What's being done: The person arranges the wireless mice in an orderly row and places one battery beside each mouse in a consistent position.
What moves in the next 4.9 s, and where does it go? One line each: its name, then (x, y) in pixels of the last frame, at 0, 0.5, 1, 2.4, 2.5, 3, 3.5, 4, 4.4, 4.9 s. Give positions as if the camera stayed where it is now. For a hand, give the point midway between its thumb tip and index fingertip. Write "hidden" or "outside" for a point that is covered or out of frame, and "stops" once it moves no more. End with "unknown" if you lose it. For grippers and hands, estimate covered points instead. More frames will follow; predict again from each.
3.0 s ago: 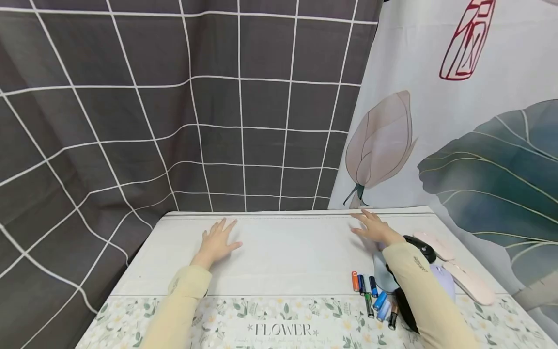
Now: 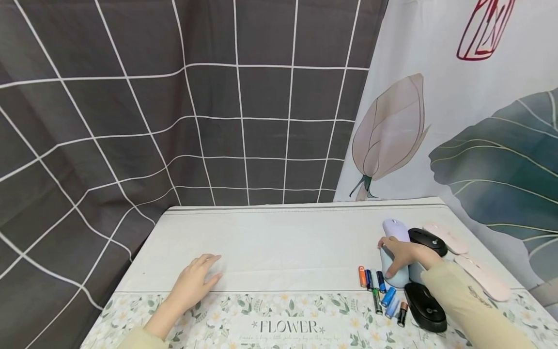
light blue wireless mouse: hidden (393, 267) (388, 261) (274, 257) (267, 257) (232, 259) (219, 260) stops
left hand: (223, 267) (218, 269) (210, 274) (205, 282) (206, 282) (199, 286) (201, 283) (197, 283) (201, 280) (213, 261)

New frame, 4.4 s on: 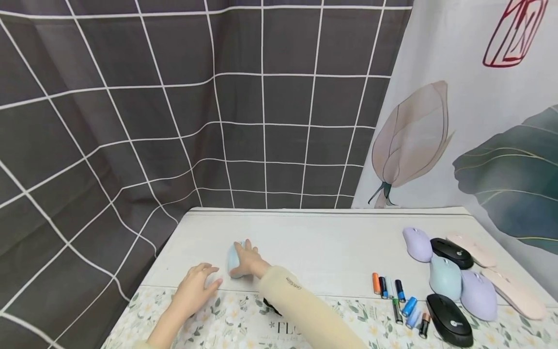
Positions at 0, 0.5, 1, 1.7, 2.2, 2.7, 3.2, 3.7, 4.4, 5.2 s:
left hand: (222, 277) (234, 260) (252, 250) (251, 254) stops
right hand: (235, 259) (250, 256) (272, 246) (311, 243) (344, 233) (386, 231) (430, 230) (435, 223) (416, 233) (415, 245)

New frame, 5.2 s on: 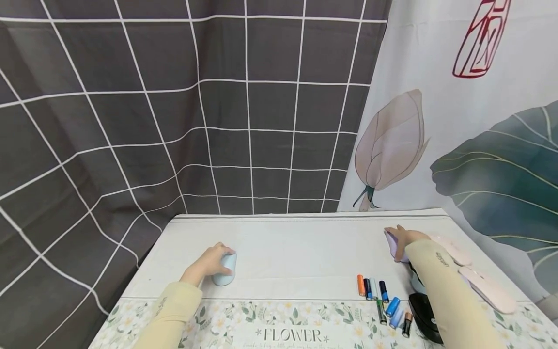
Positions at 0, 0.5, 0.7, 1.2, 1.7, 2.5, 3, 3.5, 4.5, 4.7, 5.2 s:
lavender wireless mouse: (398, 246) (397, 245) (396, 241) (381, 236) (354, 241) (312, 257) (287, 264) (271, 265) (264, 267) stops
right hand: (398, 246) (397, 246) (395, 242) (378, 235) (351, 241) (311, 256) (282, 264) (266, 266) (259, 269) (259, 269) (259, 264)

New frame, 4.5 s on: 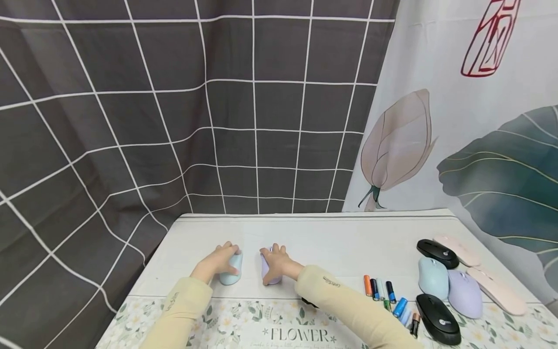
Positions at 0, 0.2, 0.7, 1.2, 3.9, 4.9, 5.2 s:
left hand: (242, 265) (242, 265) (242, 264) (242, 264) (279, 270) stops
right hand: (265, 269) (265, 269) (265, 264) (278, 264) unknown

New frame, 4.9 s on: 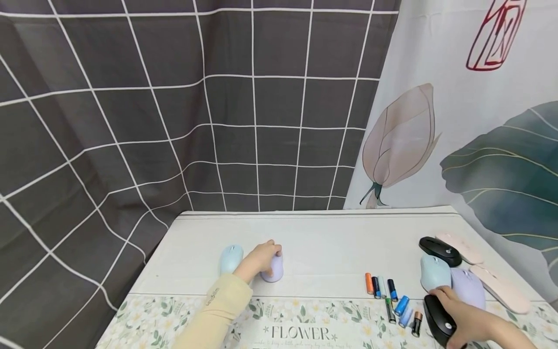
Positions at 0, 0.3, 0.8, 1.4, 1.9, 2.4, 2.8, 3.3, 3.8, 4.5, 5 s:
black wireless mouse with white logo: hidden (440, 319) (432, 309) (409, 293) (370, 279) (335, 275) (318, 267) (311, 260) stops

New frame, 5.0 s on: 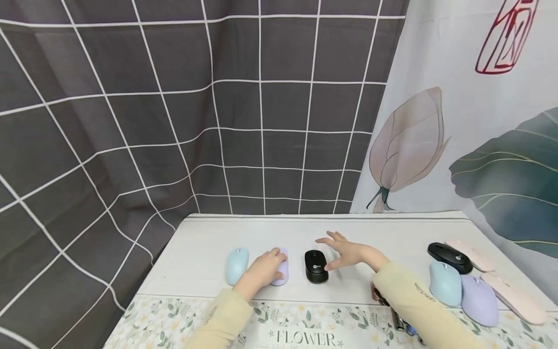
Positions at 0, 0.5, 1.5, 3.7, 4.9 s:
slim black wireless mouse: (450, 258) (450, 258) (450, 258) (445, 255) (433, 242)
left hand: (289, 270) (304, 264) (325, 270) stops
right hand: (325, 256) (375, 241) (425, 239) (445, 252) (428, 233)

